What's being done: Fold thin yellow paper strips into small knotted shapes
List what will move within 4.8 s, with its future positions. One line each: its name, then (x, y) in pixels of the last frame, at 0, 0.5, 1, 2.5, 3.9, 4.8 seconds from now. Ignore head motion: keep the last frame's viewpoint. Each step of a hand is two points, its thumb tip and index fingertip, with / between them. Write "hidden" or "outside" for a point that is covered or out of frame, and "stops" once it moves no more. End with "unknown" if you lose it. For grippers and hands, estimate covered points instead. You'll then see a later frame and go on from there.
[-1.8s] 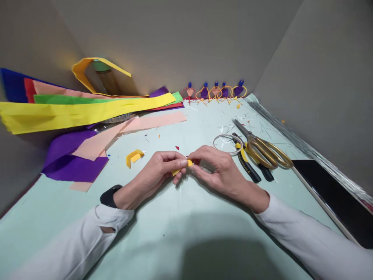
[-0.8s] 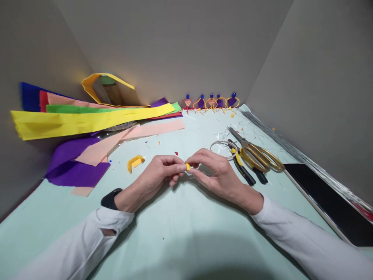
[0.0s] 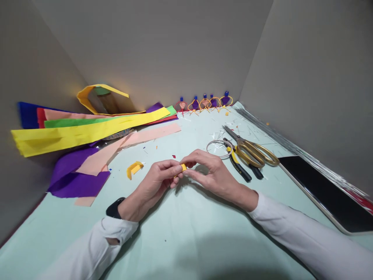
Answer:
left hand: (186, 168)/(184, 172) (186, 169)/(183, 173) (187, 168)/(184, 175) (186, 166)/(184, 169) (186, 167)/(190, 164) (188, 173)/(191, 177)
right hand: (184, 171)/(181, 166) (187, 171)/(183, 168) (187, 170)/(185, 170) (187, 171)/(182, 164) (193, 166)/(185, 159) (187, 172)/(182, 173)

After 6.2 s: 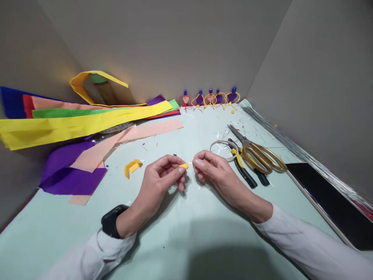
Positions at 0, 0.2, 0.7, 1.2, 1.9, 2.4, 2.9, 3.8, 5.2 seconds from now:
rolled yellow paper strip: (184, 166) (186, 167) (185, 173) (189, 171) (188, 174) (189, 175) (187, 173) (184, 177) (181, 180)
long creased yellow paper strip: (130, 164) (130, 164) (130, 164) (130, 164) (130, 164) (130, 164) (130, 164) (130, 164) (175, 177)
small folded yellow paper piece: (135, 166) (135, 166) (135, 166) (135, 166) (135, 166) (135, 166) (135, 166) (112, 144) (129, 144)
left hand: (188, 168)/(187, 167) (187, 167)/(185, 167) (187, 171)/(187, 174) (189, 171)/(191, 175) (187, 171)/(190, 175) (190, 172)/(190, 180) (129, 159)/(134, 155) (115, 144)/(111, 147) (180, 173)/(174, 170)
right hand: (194, 161)/(195, 167) (193, 164)/(190, 159) (189, 175)/(181, 171) (191, 174)/(186, 174) (190, 178)/(184, 170) (190, 177)/(188, 178) (190, 173)/(187, 174) (187, 177)/(186, 181) (181, 182)/(180, 181)

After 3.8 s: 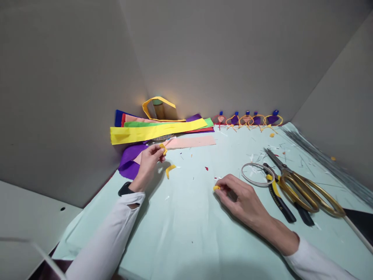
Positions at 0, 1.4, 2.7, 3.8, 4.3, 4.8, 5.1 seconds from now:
rolled yellow paper strip: (216, 187) (215, 188) (248, 159) (236, 165) (232, 170) stops
long creased yellow paper strip: (169, 169) (207, 186) (219, 186) (226, 202) (228, 202) (233, 203) (226, 201)
small folded yellow paper piece: (164, 149) (173, 150) stops
left hand: (167, 150)/(163, 151) (214, 183)/(208, 179) (200, 173)/(199, 171) (230, 172)/(227, 170) (231, 173)/(229, 172) (231, 173)/(231, 173) (227, 171)/(227, 173)
right hand: (219, 188)/(218, 191) (215, 190)/(213, 189) (251, 161)/(249, 161) (237, 168)/(235, 166) (232, 173)/(230, 173) stops

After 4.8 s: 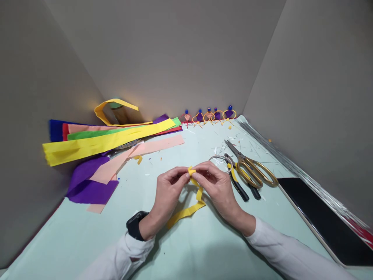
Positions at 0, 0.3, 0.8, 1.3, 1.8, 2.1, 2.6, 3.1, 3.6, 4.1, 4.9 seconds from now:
long creased yellow paper strip: (199, 201) (193, 202) (199, 207) (204, 203) (203, 203) (203, 203) (199, 205) (194, 207) (192, 209) (191, 208) (187, 213)
left hand: (193, 173)/(194, 173) (190, 172)/(191, 174) (192, 173)/(194, 172) (191, 173)/(195, 175) (193, 173)/(195, 175) (193, 174)/(196, 174) (193, 173)/(195, 174) (192, 172)/(192, 170) (191, 172)/(188, 171) (198, 179)/(195, 178) (192, 173)/(193, 183)

